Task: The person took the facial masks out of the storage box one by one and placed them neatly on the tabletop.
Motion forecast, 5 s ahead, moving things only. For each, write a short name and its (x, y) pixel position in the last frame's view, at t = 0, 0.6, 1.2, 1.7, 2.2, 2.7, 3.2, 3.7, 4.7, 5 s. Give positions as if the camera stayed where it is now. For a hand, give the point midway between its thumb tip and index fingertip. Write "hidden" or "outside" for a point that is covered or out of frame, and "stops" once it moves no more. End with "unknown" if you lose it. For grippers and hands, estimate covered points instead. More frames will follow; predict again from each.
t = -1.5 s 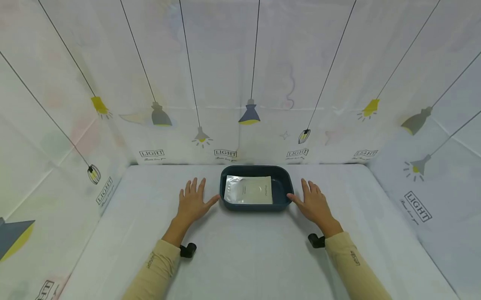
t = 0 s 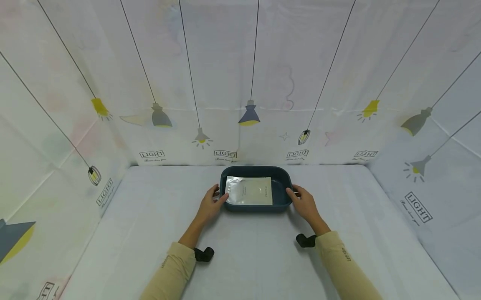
dark teal storage box: (256, 188) (256, 189) (256, 189) (254, 189) (242, 189) (229, 190) (217, 191) (212, 191) stops
cream and silver facial mask packet: (248, 191) (248, 190) (248, 191) (246, 190) (235, 191) (222, 193) (210, 194) (205, 193) stops
left hand: (229, 188) (228, 186) (227, 186) (225, 186) (213, 187) (200, 189) (188, 190) (183, 190) stops
right hand: (295, 185) (295, 187) (297, 187) (295, 187) (283, 187) (269, 188) (258, 190) (253, 190) (253, 178) (243, 179)

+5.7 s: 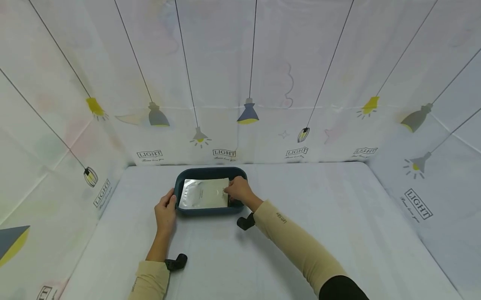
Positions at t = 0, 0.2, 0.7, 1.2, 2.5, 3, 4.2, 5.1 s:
cream and silver facial mask packet: (204, 193) (205, 193) (203, 193) (204, 191) (239, 176) (263, 173) (270, 183) (270, 186)
right hand: (232, 192) (231, 190) (229, 190) (229, 187) (265, 171) (288, 170) (293, 179) (299, 181)

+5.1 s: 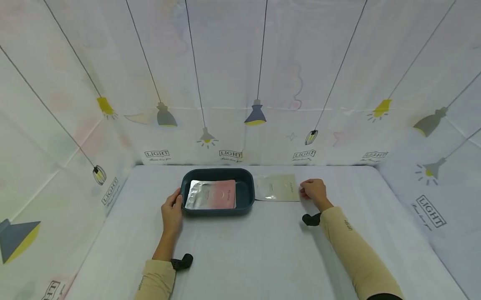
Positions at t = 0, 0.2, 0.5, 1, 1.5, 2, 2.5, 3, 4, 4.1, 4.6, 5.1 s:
right hand: (306, 183) (305, 183) (303, 192) (304, 194) (308, 193) (297, 183) (279, 176) (260, 174) (240, 193) (240, 192) (237, 189) (237, 185)

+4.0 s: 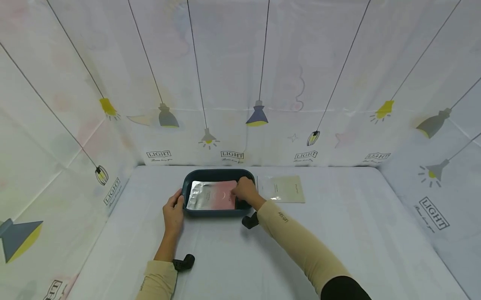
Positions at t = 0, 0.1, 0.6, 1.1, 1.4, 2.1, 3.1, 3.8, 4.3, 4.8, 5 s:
pink and silver facial mask packet: (212, 195) (212, 195) (211, 194) (212, 190) (224, 186) (255, 176) (304, 177) (319, 181) (326, 185) (328, 190) (328, 190)
right hand: (241, 194) (241, 193) (238, 190) (238, 185) (248, 180) (280, 170) (329, 172) (343, 176) (351, 181) (353, 189) (352, 190)

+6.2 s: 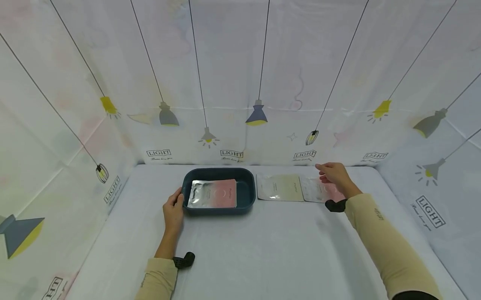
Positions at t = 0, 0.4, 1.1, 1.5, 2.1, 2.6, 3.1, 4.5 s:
pink and silver facial mask packet: (213, 193) (213, 193) (213, 193) (213, 193) (213, 193) (211, 193) (210, 192) (220, 185)
right hand: (322, 166) (305, 162) (267, 167) (249, 171) (237, 190) (236, 191) (234, 190) (244, 180)

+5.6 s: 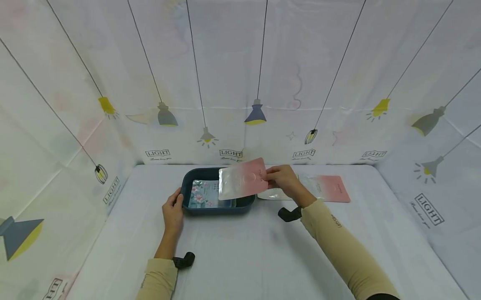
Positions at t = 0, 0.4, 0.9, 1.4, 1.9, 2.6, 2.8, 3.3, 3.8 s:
pink and silver facial mask packet: (243, 179) (256, 182) (269, 186) (280, 193) (285, 200) (282, 217) stops
right hand: (269, 174) (281, 177) (295, 182) (306, 190) (311, 197) (307, 212) (308, 215) (310, 216) (313, 213)

